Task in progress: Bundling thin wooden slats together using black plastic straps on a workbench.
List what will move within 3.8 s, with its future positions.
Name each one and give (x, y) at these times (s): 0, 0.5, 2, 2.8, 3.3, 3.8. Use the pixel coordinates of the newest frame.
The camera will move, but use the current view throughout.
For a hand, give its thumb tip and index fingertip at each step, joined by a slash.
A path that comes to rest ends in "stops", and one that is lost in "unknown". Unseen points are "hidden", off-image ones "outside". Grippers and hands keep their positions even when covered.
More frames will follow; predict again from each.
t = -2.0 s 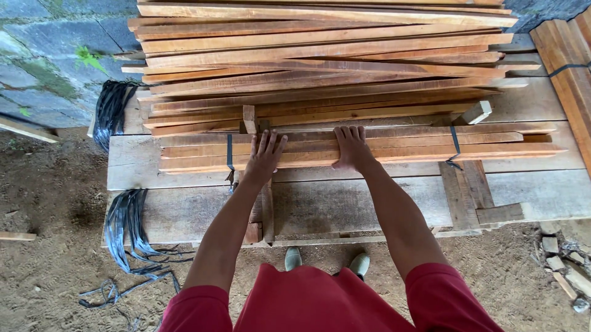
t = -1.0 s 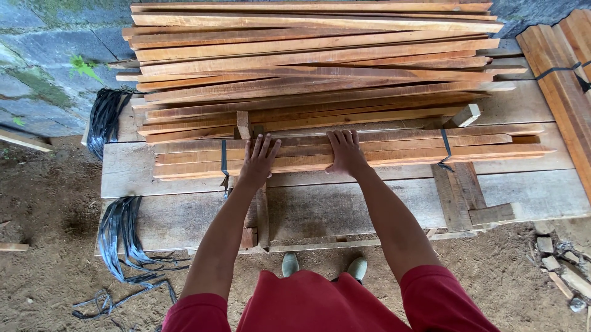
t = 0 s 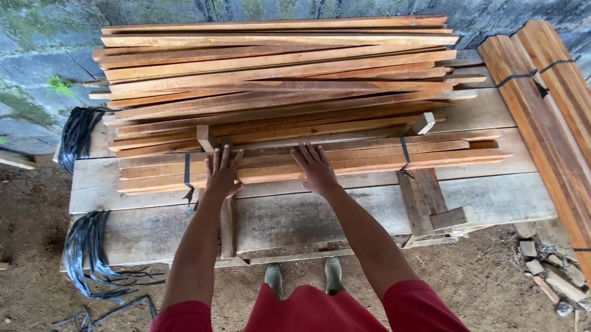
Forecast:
strapped bundle of wooden slats: (312, 164) (316, 167) (312, 170) (315, 186) (311, 172) (316, 167)
left hand: (240, 185)/(241, 151) (258, 191)/(249, 159) (250, 176)/(248, 185) (238, 190)/(243, 199) (251, 192)/(245, 192) (314, 179)/(310, 147)
right hand: (307, 184)/(292, 150) (358, 189)/(351, 156) (399, 164)/(395, 168) (408, 174)/(405, 183) (395, 176)/(395, 177) (326, 179)/(327, 147)

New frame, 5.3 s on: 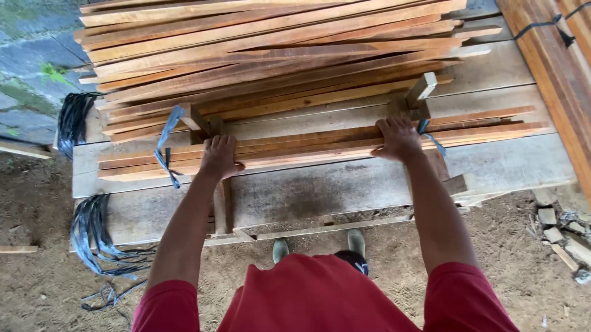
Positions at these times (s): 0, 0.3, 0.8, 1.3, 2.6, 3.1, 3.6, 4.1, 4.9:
strapped bundle of wooden slats: (316, 148) (322, 148) (327, 147) (329, 146) (336, 148) (332, 150) (317, 150) (312, 150) (308, 173)
left hand: (242, 169)/(233, 145) (285, 164)/(275, 141) (391, 154)/(385, 128) (382, 153)/(384, 126) (392, 154)/(393, 126) (308, 164)/(311, 135) (259, 173)/(255, 142) (257, 170)/(253, 144) (255, 194)/(251, 165)
right hand: (372, 155)/(380, 125) (382, 151)/(386, 129) (439, 155)/(426, 118) (475, 142)/(474, 113) (483, 110)/(479, 112) (393, 133)/(396, 120) (350, 161)/(355, 124) (354, 160)/(352, 123) (353, 183)/(359, 156)

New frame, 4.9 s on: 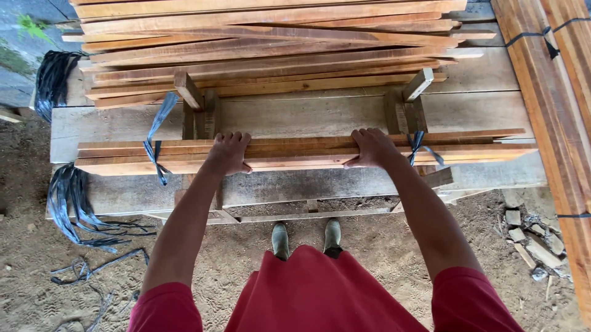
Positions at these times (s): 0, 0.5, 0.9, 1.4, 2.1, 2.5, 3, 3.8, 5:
strapped bundle of wooden slats: (303, 153) (302, 135) (306, 132) (309, 131) (308, 116) (304, 113) (310, 120) (424, 106) (587, 160)
left hand: (247, 170)/(247, 139) (246, 146)/(238, 118) (258, 152)/(236, 117) (256, 150)/(237, 117) (256, 134)/(237, 106) (270, 130)/(254, 136) (266, 120)/(270, 133) (345, 89)/(331, 85) (581, 111)/(542, 108)
right hand: (347, 166)/(355, 140) (347, 139)/(352, 113) (340, 152)/(354, 111) (345, 150)/(355, 109) (333, 133)/(349, 94) (339, 94)/(350, 99) (347, 101)/(355, 102) (470, 116)/(499, 114) outside

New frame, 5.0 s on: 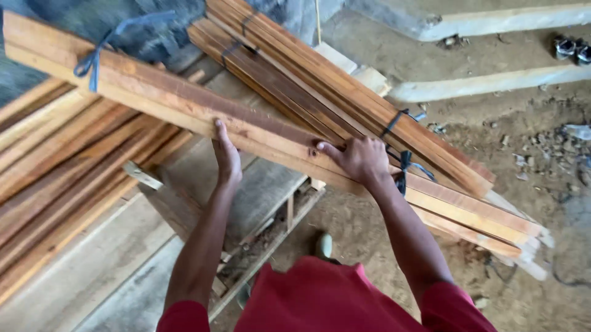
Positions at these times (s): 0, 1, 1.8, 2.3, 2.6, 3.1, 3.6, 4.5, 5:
strapped bundle of wooden slats: (272, 143) (305, 140) (300, 136) (305, 124) (308, 125) (303, 120) (300, 113) (304, 120) (319, 105)
left hand: (219, 117)/(216, 121) (275, 87)/(268, 107) (290, 78)/(274, 99) (293, 96)/(269, 93) (296, 95)/(275, 89) (289, 92)/(269, 82) (321, 108)/(313, 93) (314, 109)/(316, 93) (297, 131)/(294, 119)
right hand: (318, 148)/(347, 162) (343, 118)/(357, 144) (336, 117)/(348, 138) (327, 138)/(341, 101) (333, 132)/(340, 104) (335, 126)/(340, 101) (327, 121)/(340, 94) (325, 127)/(339, 94) (325, 120)/(341, 103)

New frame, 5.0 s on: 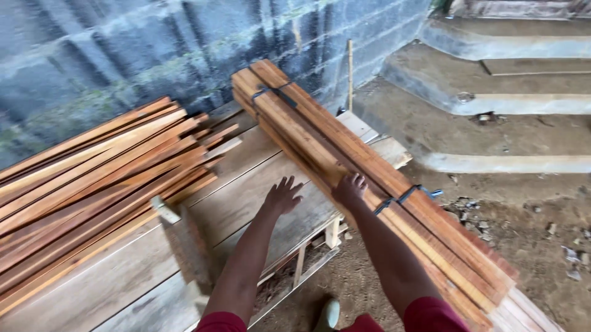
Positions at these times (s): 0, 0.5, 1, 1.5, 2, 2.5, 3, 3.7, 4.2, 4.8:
strapped bundle of wooden slats: (334, 171) (318, 95) stops
thin wooden slat with a knot: hidden (86, 279) (86, 279) (86, 279) (86, 279) (86, 279) (74, 290) (60, 265) (36, 320) (98, 304)
left hand: (301, 198)/(301, 186) (168, 264)/(165, 246) outside outside outside outside outside outside outside outside
right hand: (331, 189)/(348, 174) (226, 229)/(225, 207) (148, 285)/(132, 264) (134, 239)/(106, 222) (128, 235)/(107, 216) (119, 261)/(111, 238) (90, 269)/(96, 247) (76, 239)/(63, 222) (51, 294)/(56, 266) (116, 284)/(100, 268)

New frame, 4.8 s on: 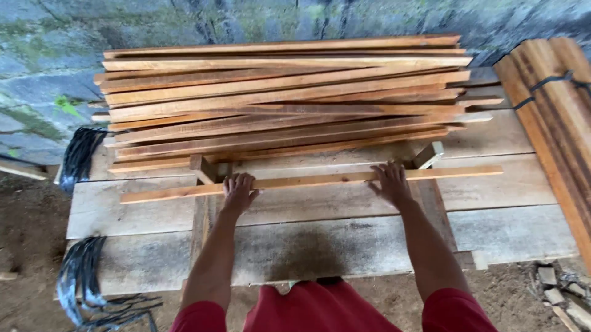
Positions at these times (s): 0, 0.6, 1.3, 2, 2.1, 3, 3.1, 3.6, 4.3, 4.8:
thin wooden slat with a knot: (312, 181) (309, 180) (311, 177) (307, 172) (307, 171) (306, 173) (307, 174) (308, 178) (303, 164) (303, 164)
left hand: (260, 192)/(254, 179) (267, 181)/(261, 171) (283, 182)/(285, 173) (252, 176)/(244, 164) (252, 176)/(236, 161) (230, 193)/(222, 183) (232, 189)/(223, 181) (234, 184)/(228, 180) (244, 109)/(239, 96) (246, 103)/(238, 87)
right hand: (369, 184)/(372, 166) (366, 175)/(370, 168) (347, 176)/(352, 165) (375, 175)/(382, 156) (386, 173)/(394, 151) (405, 177)/(408, 167) (405, 174)/(408, 169) (399, 178)/(406, 176) (369, 107)/(368, 98) (349, 89)/(352, 73)

